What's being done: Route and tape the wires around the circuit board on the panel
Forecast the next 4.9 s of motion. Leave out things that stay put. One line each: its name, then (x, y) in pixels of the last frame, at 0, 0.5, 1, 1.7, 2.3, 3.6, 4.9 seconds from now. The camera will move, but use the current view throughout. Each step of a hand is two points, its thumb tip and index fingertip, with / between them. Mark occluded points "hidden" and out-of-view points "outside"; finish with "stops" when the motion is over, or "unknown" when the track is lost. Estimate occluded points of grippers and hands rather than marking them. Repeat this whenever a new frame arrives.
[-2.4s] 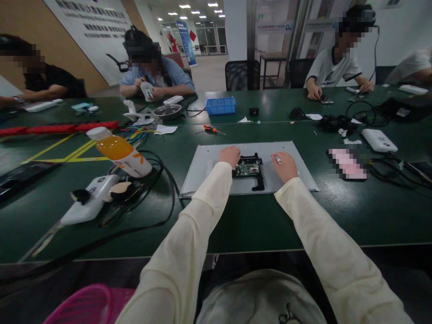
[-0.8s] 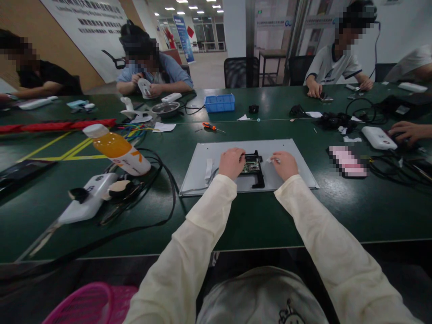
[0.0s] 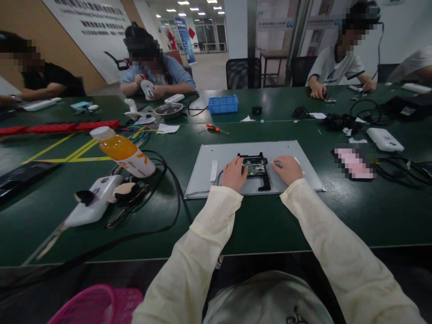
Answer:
small white tape piece: (277, 165) (279, 163) (274, 159) (268, 162) (258, 151) (240, 157) hidden
right hand: (274, 164)/(274, 163) (274, 162)/(272, 163) (275, 159)/(271, 157) (273, 163)/(271, 164) (259, 149)/(256, 150) (244, 155)/(241, 156) (286, 161)/(283, 156)

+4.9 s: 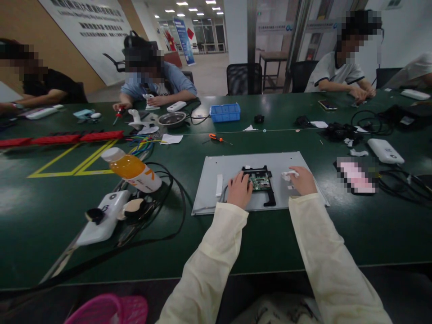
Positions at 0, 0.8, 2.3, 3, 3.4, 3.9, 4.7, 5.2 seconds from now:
long white tape strip: (219, 184) (219, 184) (219, 184) (220, 183) (219, 183) (229, 191) (231, 193) hidden
short wide white tape piece: (292, 173) (280, 176) (274, 181) hidden hidden hidden hidden hidden
left hand: (251, 182)/(250, 175) (251, 182)/(250, 175) (272, 194)/(275, 186) (217, 181)/(219, 171) (216, 175)/(218, 173) (224, 181)/(223, 181) (228, 191)/(229, 187) (233, 197)/(232, 194)
right hand: (291, 174)/(288, 169) (281, 178)/(280, 176) (275, 181)/(272, 181) (272, 179)/(268, 178) stops

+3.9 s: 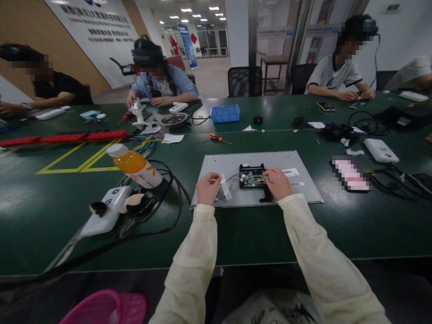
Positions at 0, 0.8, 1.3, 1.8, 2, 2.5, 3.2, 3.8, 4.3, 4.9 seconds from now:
left hand: (220, 178)/(220, 178) (224, 187)/(225, 183) (229, 193)/(228, 190) (228, 195)/(227, 190) (228, 195)/(228, 190) (227, 193)/(229, 189) (227, 191)/(230, 189) (228, 195)/(231, 193) (227, 196)/(228, 200) (230, 196)/(224, 211)
right hand: (267, 177)/(263, 176) (267, 177)/(263, 176) (267, 178)/(263, 177) (267, 178)/(262, 177) (268, 177)/(264, 177) (270, 177)/(265, 176) (270, 183)/(265, 181) (268, 211)/(259, 207) (263, 214)/(254, 210) (264, 210)/(256, 206)

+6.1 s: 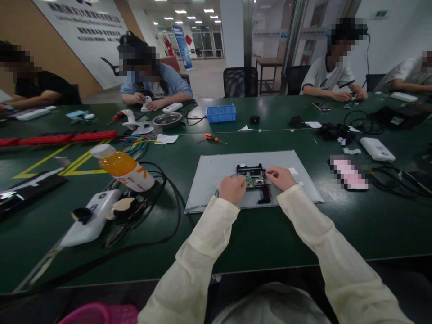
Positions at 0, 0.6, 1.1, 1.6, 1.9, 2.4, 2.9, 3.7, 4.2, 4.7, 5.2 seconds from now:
short wide white tape piece: (267, 181) (268, 182) (268, 182) (270, 183) (282, 174) (272, 169) (286, 180) stops
left hand: (242, 181)/(242, 186) (253, 185)/(254, 179) (252, 185)/(254, 179) (253, 185)/(255, 179) (252, 185)/(254, 179) (253, 186)/(254, 180) (252, 187)/(253, 182) (253, 187)/(254, 180) (253, 186)/(254, 181) (221, 171)/(218, 172) (218, 179)/(219, 179)
right hand: (267, 175)/(266, 175) (268, 182)/(266, 179) (269, 185)/(268, 182) (270, 184)/(268, 180) (282, 171)/(282, 170) (269, 168)/(265, 164) (245, 167)/(242, 165) (274, 156)/(271, 156) (260, 170)/(257, 166) (253, 181)/(251, 175) (254, 182)/(251, 177)

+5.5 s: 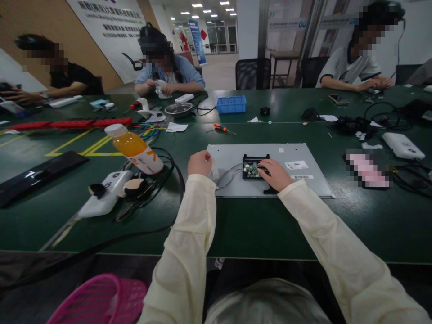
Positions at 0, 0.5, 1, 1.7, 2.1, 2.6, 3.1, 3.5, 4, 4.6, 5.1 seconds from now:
small white tape piece: (281, 150) (281, 150) (281, 150) (281, 150) (281, 150) (281, 150) (281, 146) (263, 146) hidden hidden hidden
left hand: (212, 160)/(211, 160) (226, 160)/(226, 152) (262, 176)/(260, 164) stops
right hand: (259, 170)/(257, 166) (263, 166)/(260, 162) (291, 157)/(288, 152) (291, 164)/(289, 160) (293, 161)/(291, 157) (281, 153)/(280, 151) (282, 146)/(281, 148) (266, 146)/(262, 147) (255, 153)/(251, 153) (252, 155)/(249, 156) (251, 156)/(248, 157)

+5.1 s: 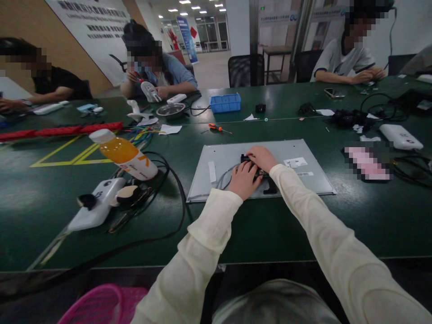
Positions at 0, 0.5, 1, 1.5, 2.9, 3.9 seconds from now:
short wide white tape piece: (292, 163) (292, 163) (292, 163) (292, 163) (280, 167) (275, 170)
left hand: (261, 177)/(259, 167) (261, 177)/(259, 167) (261, 177)/(259, 167) (261, 177)/(259, 166) (263, 179)/(267, 169) (266, 181)/(274, 171)
right hand: (249, 155)/(246, 156) (250, 155)/(246, 156) (250, 155)/(246, 157) (259, 152)/(254, 150) (283, 166)/(281, 164) (275, 171)/(276, 169)

